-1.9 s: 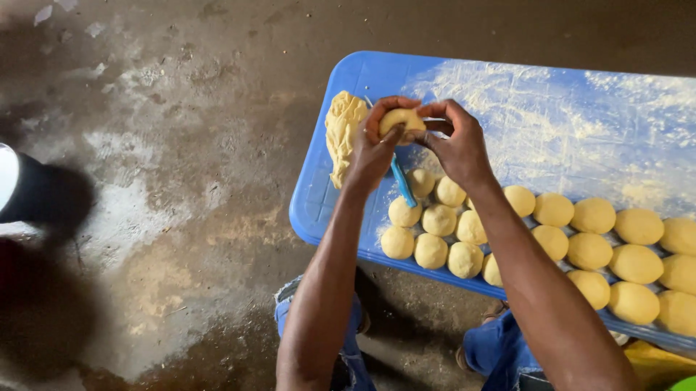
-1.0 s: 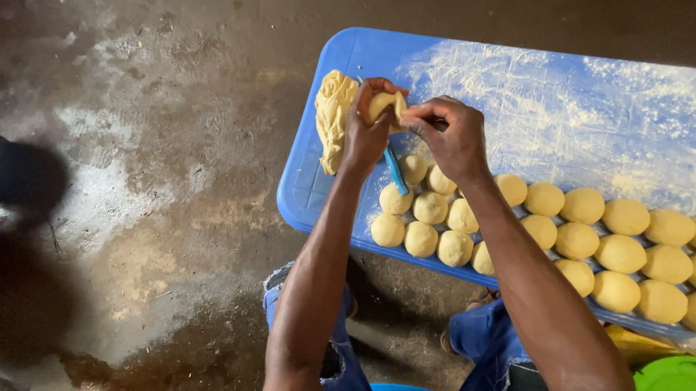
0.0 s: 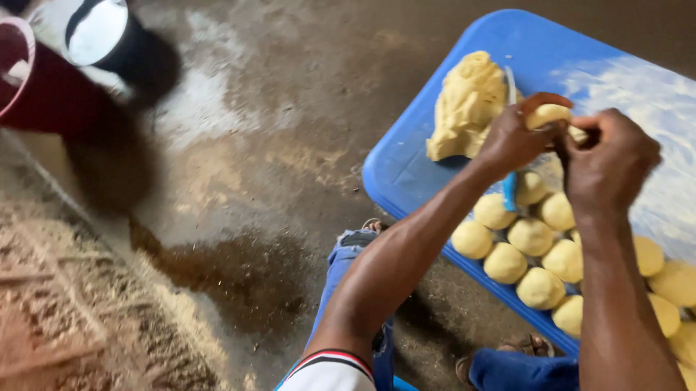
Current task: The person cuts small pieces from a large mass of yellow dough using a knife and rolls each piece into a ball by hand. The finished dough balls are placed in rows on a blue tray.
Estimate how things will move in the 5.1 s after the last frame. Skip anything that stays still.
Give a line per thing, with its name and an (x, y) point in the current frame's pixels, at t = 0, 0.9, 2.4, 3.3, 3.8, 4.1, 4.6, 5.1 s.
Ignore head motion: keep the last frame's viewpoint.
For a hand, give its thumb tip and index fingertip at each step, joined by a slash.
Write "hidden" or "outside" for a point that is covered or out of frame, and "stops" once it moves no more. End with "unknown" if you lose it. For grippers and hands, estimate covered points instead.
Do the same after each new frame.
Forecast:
yellow dough ball: (551, 119) (521, 82) (496, 78) (550, 114) (561, 112) (571, 107) (563, 105) (526, 128)
left hand: (566, 122)/(568, 101) (528, 82)/(529, 67) (511, 78)/(515, 59) (558, 117)/(573, 97) (578, 112)/(585, 89) (577, 113)/(598, 85) (543, 90)/(560, 84) (523, 129)/(526, 113)
right hand: (562, 130)/(571, 126) (544, 117)/(553, 103) (529, 130)/(530, 127) (547, 114)/(568, 107) (564, 116)/(588, 108) (568, 122)/(580, 113) (565, 126)/(594, 113) (537, 133)/(557, 116)

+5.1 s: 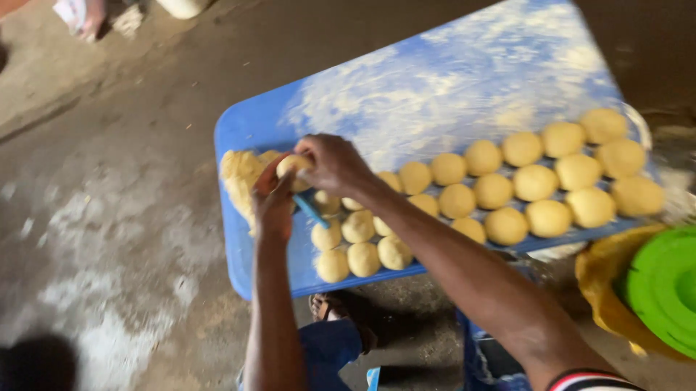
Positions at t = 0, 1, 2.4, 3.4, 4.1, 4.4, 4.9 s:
knife with blue handle: (300, 202) (300, 202) (299, 164) (241, 193) (243, 185) (262, 212) (250, 199)
large mass of yellow dough: (244, 185) (244, 185) (272, 164) (264, 165) (257, 170) (246, 167) (246, 167)
yellow dough ball: (294, 169) (606, 115) hidden hidden hidden hidden hidden
left hand: (294, 170)/(292, 156) (587, 112)/(575, 100) (288, 177)/(252, 152) (243, 178)/(233, 175) (258, 195)/(246, 189) (261, 206)/(250, 197) (272, 205)/(251, 195)
right hand: (295, 171)/(299, 149) (419, 57)/(415, 58) (321, 179)/(322, 165) (290, 207)/(269, 187) (276, 194)/(267, 177) (301, 230)/(277, 209) (291, 221)/(277, 195)

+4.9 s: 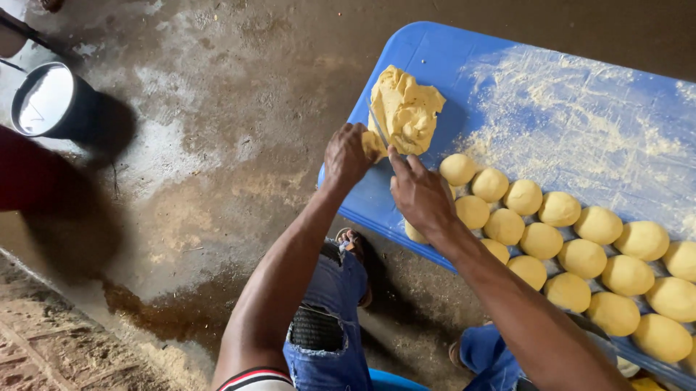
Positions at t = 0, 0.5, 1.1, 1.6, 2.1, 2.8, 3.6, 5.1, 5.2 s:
knife with blue handle: (386, 141) (377, 192) (438, 155) stops
yellow dough ball: (371, 144) (335, 128) (468, 108) (467, 104) (458, 111) (465, 106) (468, 112) (455, 110) (450, 105)
left hand: (378, 153)/(364, 132) (335, 128)/(324, 122) (468, 115)/(487, 85) (460, 109)/(469, 66) (458, 111)/(473, 89) (465, 99)/(463, 80) (474, 117)/(476, 95) (469, 110)/(468, 93) (456, 107)/(460, 89)
right hand: (396, 181)/(397, 149) (396, 228)/(390, 192) (465, 122)/(479, 103) (473, 118)/(484, 107) (473, 124)/(486, 100) (471, 111)/(484, 92) (471, 119)/(487, 108) (473, 116)/(480, 110) (464, 117)/(472, 110)

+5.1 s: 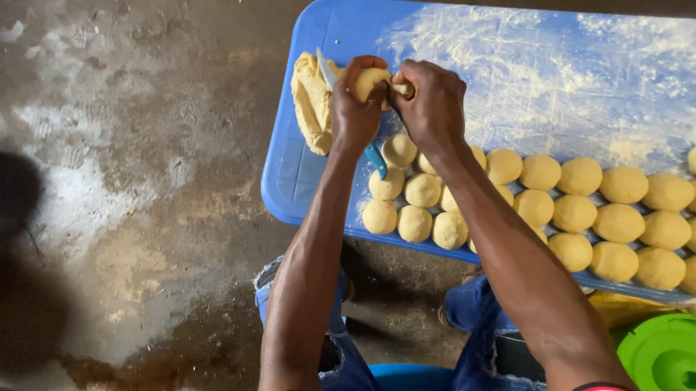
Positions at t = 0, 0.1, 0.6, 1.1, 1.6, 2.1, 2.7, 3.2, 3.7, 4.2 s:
yellow dough ball: (373, 85) (368, 80) (347, 57) (371, 79) (387, 80) (380, 85) (378, 75) (388, 79) (362, 84) (377, 99)
left hand: (386, 82)/(381, 65) (374, 82)/(373, 62) (350, 54)/(337, 41) (364, 78)/(376, 61) (384, 82)/(382, 64) (383, 82)/(377, 71) (379, 81)/(382, 51) (391, 85)/(387, 45) (334, 54)/(363, 46) (389, 96)/(385, 76)
right hand: (391, 87)/(397, 80) (383, 90)/(389, 81) (385, 90)/(379, 81) (394, 63)/(394, 66) (386, 78)/(396, 66) (387, 86)/(399, 73) (386, 89)/(398, 76) (399, 84)/(405, 69) (377, 102)/(386, 73) (427, 71)/(441, 48)

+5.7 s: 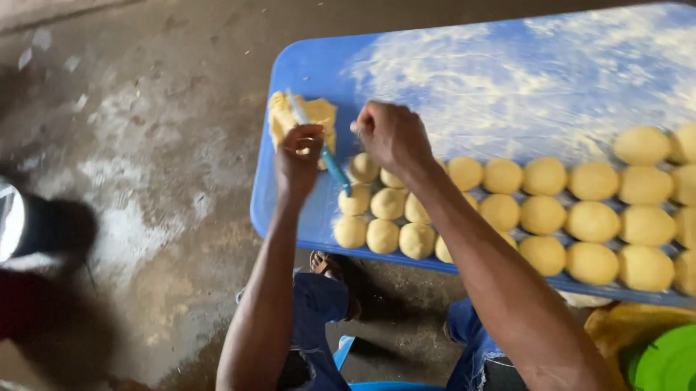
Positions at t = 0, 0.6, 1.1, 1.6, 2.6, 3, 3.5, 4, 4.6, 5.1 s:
knife with blue handle: (319, 144) (282, 131) (271, 121) (253, 185) (212, 147) (256, 127) stops
large mass of yellow dough: (299, 125) (295, 138) (284, 143) (258, 139) stops
yellow dough ball: hidden hidden hidden (267, 142) (252, 127) (323, 113) (311, 110) (302, 111) (298, 102) (288, 99)
left hand: (322, 136)/(321, 127) (287, 107)/(257, 96) (278, 125)/(266, 113) (257, 134)/(245, 117) (259, 131)/(253, 116) (325, 117)/(320, 94) (314, 112)/(313, 73) (303, 119)/(307, 92) (302, 107)/(303, 77) (291, 103)/(282, 73)
right hand: (361, 130)/(368, 131) (288, 150)/(300, 121) (290, 142)/(289, 111) (281, 203)/(281, 177) (271, 163)/(276, 121) (319, 121)/(331, 104) (313, 123)/(319, 102) (308, 127)/(324, 111) (305, 121)/(321, 101) (305, 116)/(316, 107)

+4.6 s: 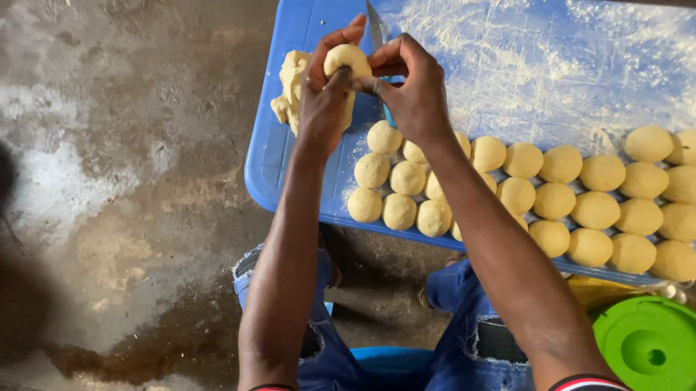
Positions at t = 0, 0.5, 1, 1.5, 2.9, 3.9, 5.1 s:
yellow dough ball: (347, 64) (335, 58) (346, 66) (360, 70) (357, 73) (361, 97) (578, 135)
left hand: (349, 71)/(357, 35) (338, 64)/(334, 26) (354, 70)/(349, 39) (363, 73)/(362, 46) (359, 69)/(358, 43) (344, 72)/(361, 56) (581, 130)/(572, 117)
right hand: (352, 88)/(374, 68) (352, 82)/(366, 73) (357, 84)/(377, 74) (379, 77)/(382, 66) (368, 83)/(378, 61) (349, 113)/(364, 68) (486, 38)/(497, 36)

